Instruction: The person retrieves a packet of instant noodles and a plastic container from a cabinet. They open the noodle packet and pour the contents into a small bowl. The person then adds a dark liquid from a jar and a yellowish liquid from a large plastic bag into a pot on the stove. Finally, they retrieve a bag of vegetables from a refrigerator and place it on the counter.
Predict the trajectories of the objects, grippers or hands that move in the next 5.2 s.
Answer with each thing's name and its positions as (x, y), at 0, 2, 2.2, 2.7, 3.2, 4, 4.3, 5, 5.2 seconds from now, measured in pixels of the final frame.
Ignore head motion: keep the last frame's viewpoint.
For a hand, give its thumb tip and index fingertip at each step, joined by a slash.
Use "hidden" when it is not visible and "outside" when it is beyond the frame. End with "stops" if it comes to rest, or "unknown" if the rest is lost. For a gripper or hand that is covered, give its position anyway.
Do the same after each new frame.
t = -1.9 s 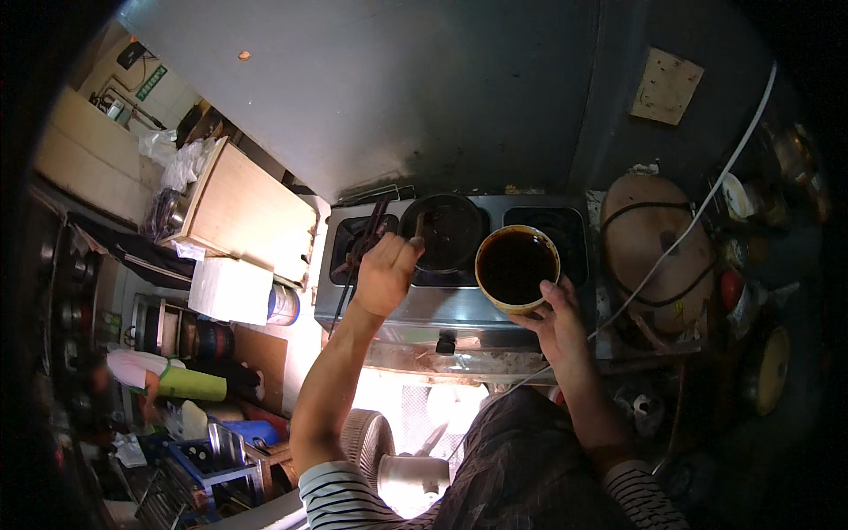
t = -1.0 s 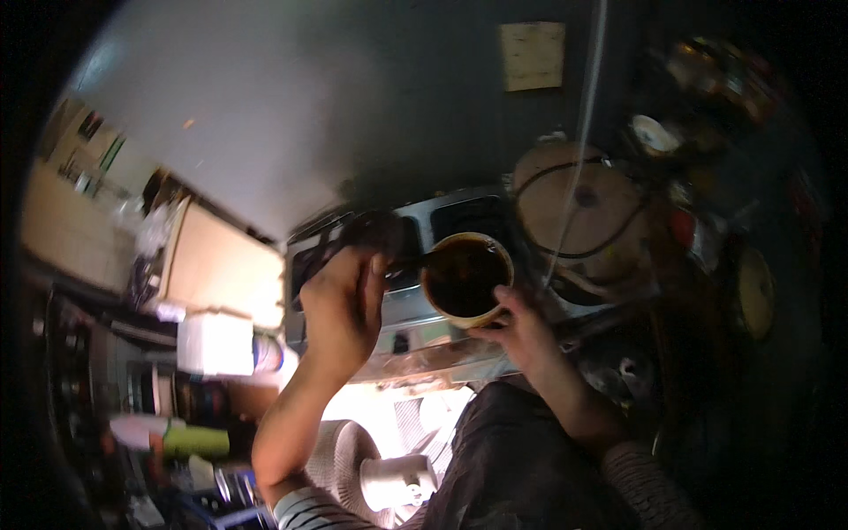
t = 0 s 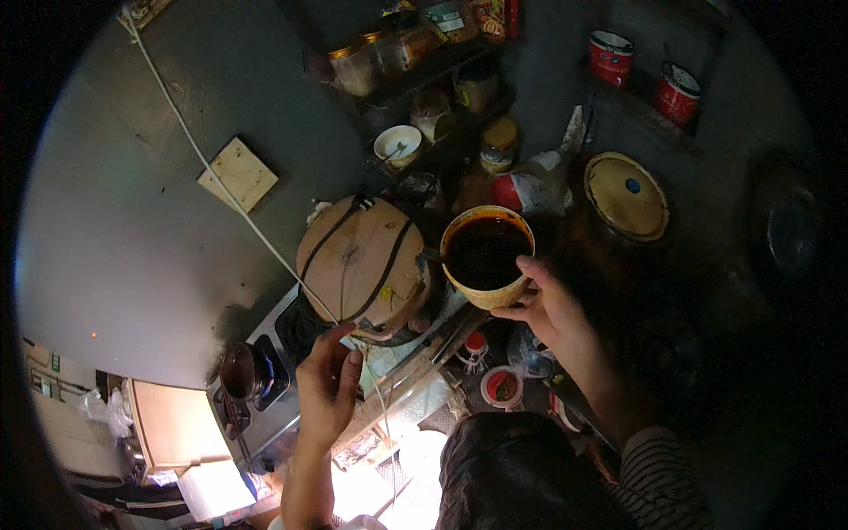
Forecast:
yellow tub of dark sauce: (488, 256) (464, 173) (470, 168) (458, 171) (458, 171) (458, 171) hidden hidden hidden
large clear spouted pouch of yellow sauce: hidden (547, 171) (547, 171) (533, 170) (550, 174) (494, 289) (415, 321) (279, 301) (274, 307)
left hand: (359, 352)/(352, 330) (289, 378)/(290, 374) (296, 373)/(298, 371) (316, 392)/(315, 382) (473, 293)/(467, 270) (482, 332)/(454, 303) (457, 385)/(447, 349) (289, 383)/(287, 348) (242, 391)/(244, 356)
right hand: (524, 262)/(515, 256) (476, 177)/(474, 179) (489, 171)/(489, 170) (546, 161)/(550, 161) (564, 136)/(563, 133) (581, 247)/(515, 224) (423, 332)/(376, 251) (380, 350)/(356, 309) (365, 304)/(364, 261)

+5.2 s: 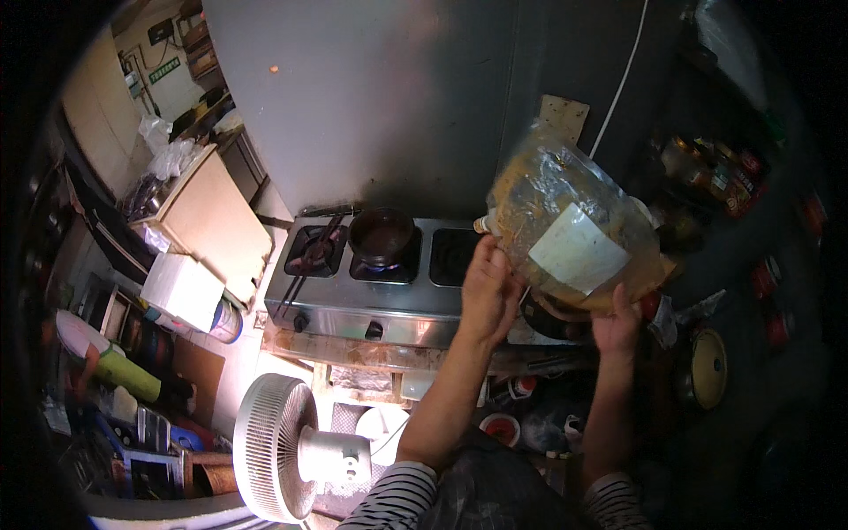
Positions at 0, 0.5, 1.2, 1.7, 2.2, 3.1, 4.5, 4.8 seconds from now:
large clear spouted pouch of yellow sauce: (575, 228) (580, 195) (591, 188) (501, 175) (460, 172) (461, 178) (453, 185) (453, 189)
small pouch screw cap: (480, 225) (490, 238) (495, 223) (400, 184) (367, 171) (376, 162) (344, 185) (353, 187)
left hand: (496, 251)/(509, 229) (500, 246)/(499, 225) (491, 230)/(495, 222) (395, 177)/(413, 184) (371, 171)/(381, 180) (377, 163)/(387, 184) (352, 182)/(355, 195) (364, 189)/(363, 197)
right hand: (621, 285)/(619, 261) (655, 193)/(661, 175) (655, 203)/(663, 178) (554, 208)/(562, 185) (508, 207)/(516, 188) (501, 207)/(508, 189) (492, 206)/(501, 190) (493, 211)/(498, 196)

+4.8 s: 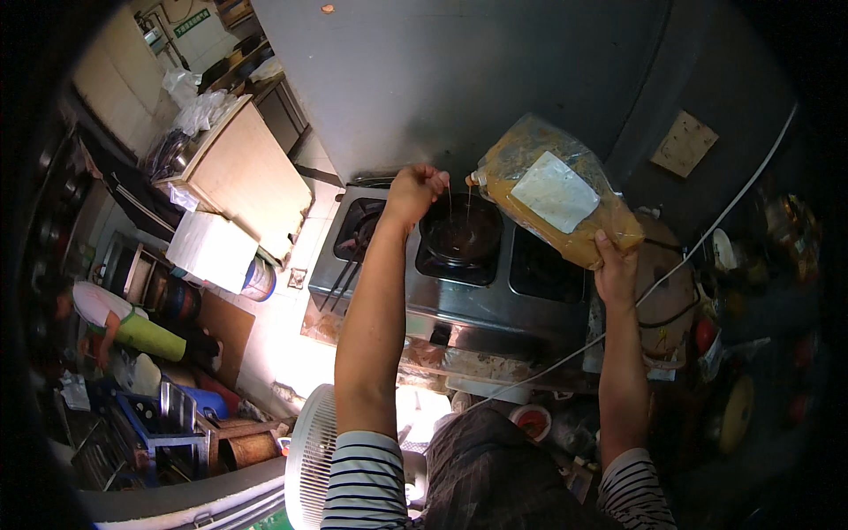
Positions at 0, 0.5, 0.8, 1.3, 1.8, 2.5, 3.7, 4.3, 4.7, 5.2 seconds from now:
large clear spouted pouch of yellow sauce: (554, 191) (551, 206) (533, 227) (528, 228) (549, 228) (679, 296) (705, 314) hidden hidden hidden
small pouch screw cap: (444, 179) (444, 198) (453, 188) (460, 185) (478, 175) (733, 256) hidden hidden hidden hidden
pair of long brown chopsticks: (344, 278) (344, 278) (344, 278) (344, 278) (344, 278) (344, 278) (344, 278) (344, 278) (344, 278) (330, 235)
left hand: (447, 173)/(444, 181) (445, 196)/(445, 195) (452, 183)/(453, 191) (456, 173)/(456, 185) (473, 162)/(473, 165) (737, 272)/(729, 249) (567, 449)/(569, 444) (268, 470)/(268, 468) (312, 309)/(307, 306) (370, 274)/(373, 263)
right hand: (603, 234)/(607, 214) (592, 246)/(599, 229) (565, 264)/(572, 246) (558, 268)/(565, 251) (575, 275)/(573, 260) (681, 380)/(684, 357) (632, 401)/(632, 396) (531, 445)/(532, 442) (474, 489)/(479, 484) (364, 517)/(367, 514)

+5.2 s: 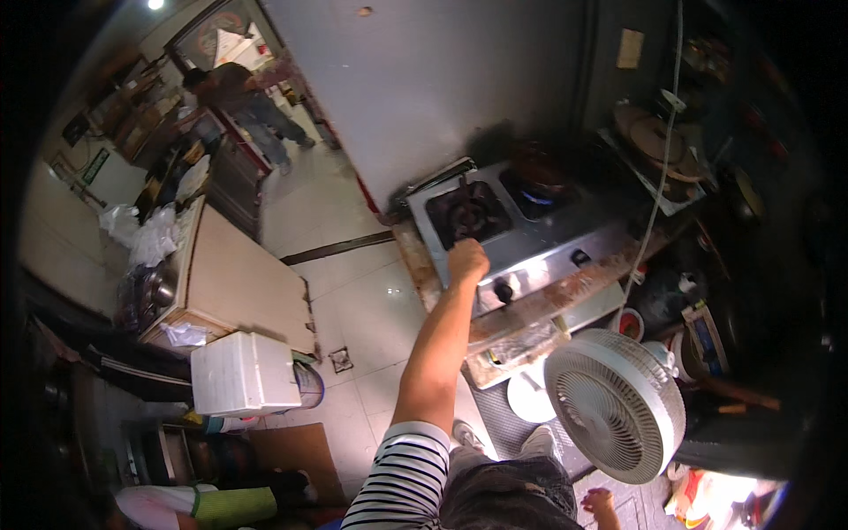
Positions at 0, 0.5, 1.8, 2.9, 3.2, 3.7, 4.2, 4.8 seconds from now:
pair of long brown chopsticks: (465, 216) (378, 316) (478, 119) (520, 106) (505, 102) (527, 103) (531, 100) (542, 129)
left hand: (479, 260)/(474, 251) (465, 342)/(457, 333) (476, 101)/(471, 111) (529, 97)/(522, 102) (514, 97)/(510, 102) (533, 100)/(528, 105) (541, 103)/(536, 107) (547, 144)/(537, 142)
right hand: (587, 494)/(586, 490) (475, 353)/(487, 331) (502, 343)/(505, 337) (506, 345)/(505, 336) (501, 342)/(501, 334) stops

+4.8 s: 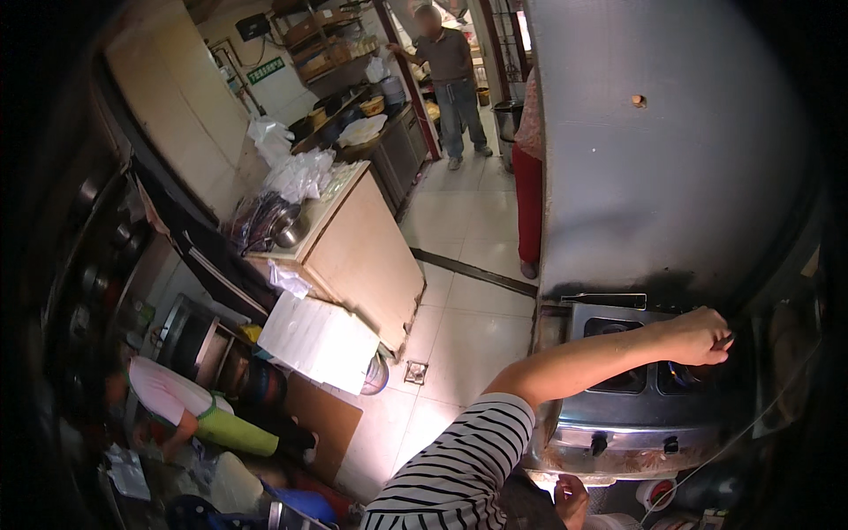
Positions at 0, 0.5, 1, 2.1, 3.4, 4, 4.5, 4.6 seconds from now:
pair of long brown chopsticks: (723, 341) (690, 335) (699, 335) (721, 273) (621, 427) (607, 377) hidden hidden
left hand: (719, 360)/(713, 350) (700, 340)/(692, 342) (706, 328)/(697, 330) (727, 277)/(722, 280) (626, 421)/(636, 416) (584, 409)/(589, 403) (434, 328)/(443, 331) (429, 315)/(438, 321)
right hand: (562, 484)/(567, 476) (538, 344)/(500, 296) (366, 254)/(338, 225) (556, 508)/(565, 493) (551, 487)/(553, 472) (526, 444)/(528, 436) (457, 344)/(459, 348) (461, 327)/(461, 333)

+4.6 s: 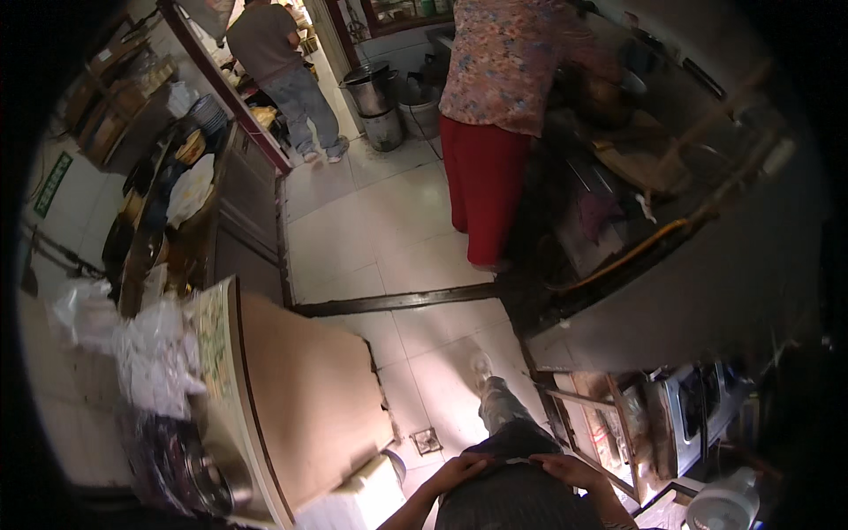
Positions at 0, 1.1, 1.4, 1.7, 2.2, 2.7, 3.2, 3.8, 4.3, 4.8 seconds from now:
steel refrigerator door: (256, 185) (256, 185) (251, 192) (301, 170) (306, 172) (302, 172) (293, 173) (284, 194) (264, 201) (262, 193)
steel refrigerator door: (248, 258) (248, 258) (248, 258) (248, 258) hidden hidden hidden hidden (234, 243) (315, 300)
left hand: (484, 464)/(491, 456) (282, 270)/(282, 270) (275, 246)/(276, 246) (255, 229)/(254, 229) (241, 254)/(240, 259) (243, 252)/(242, 255) (245, 249)/(244, 252) (267, 226)/(265, 228) (250, 229)/(241, 234) (326, 239)/(329, 239)
right hand: (543, 466)/(534, 460) (240, 208)/(242, 211) (253, 204)/(255, 206) (314, 126)/(318, 131) (308, 134)/(312, 136) (302, 141)/(307, 141) (299, 140)/(305, 138) (279, 179)/(284, 182) (241, 210)/(239, 211) (283, 244)/(283, 248)

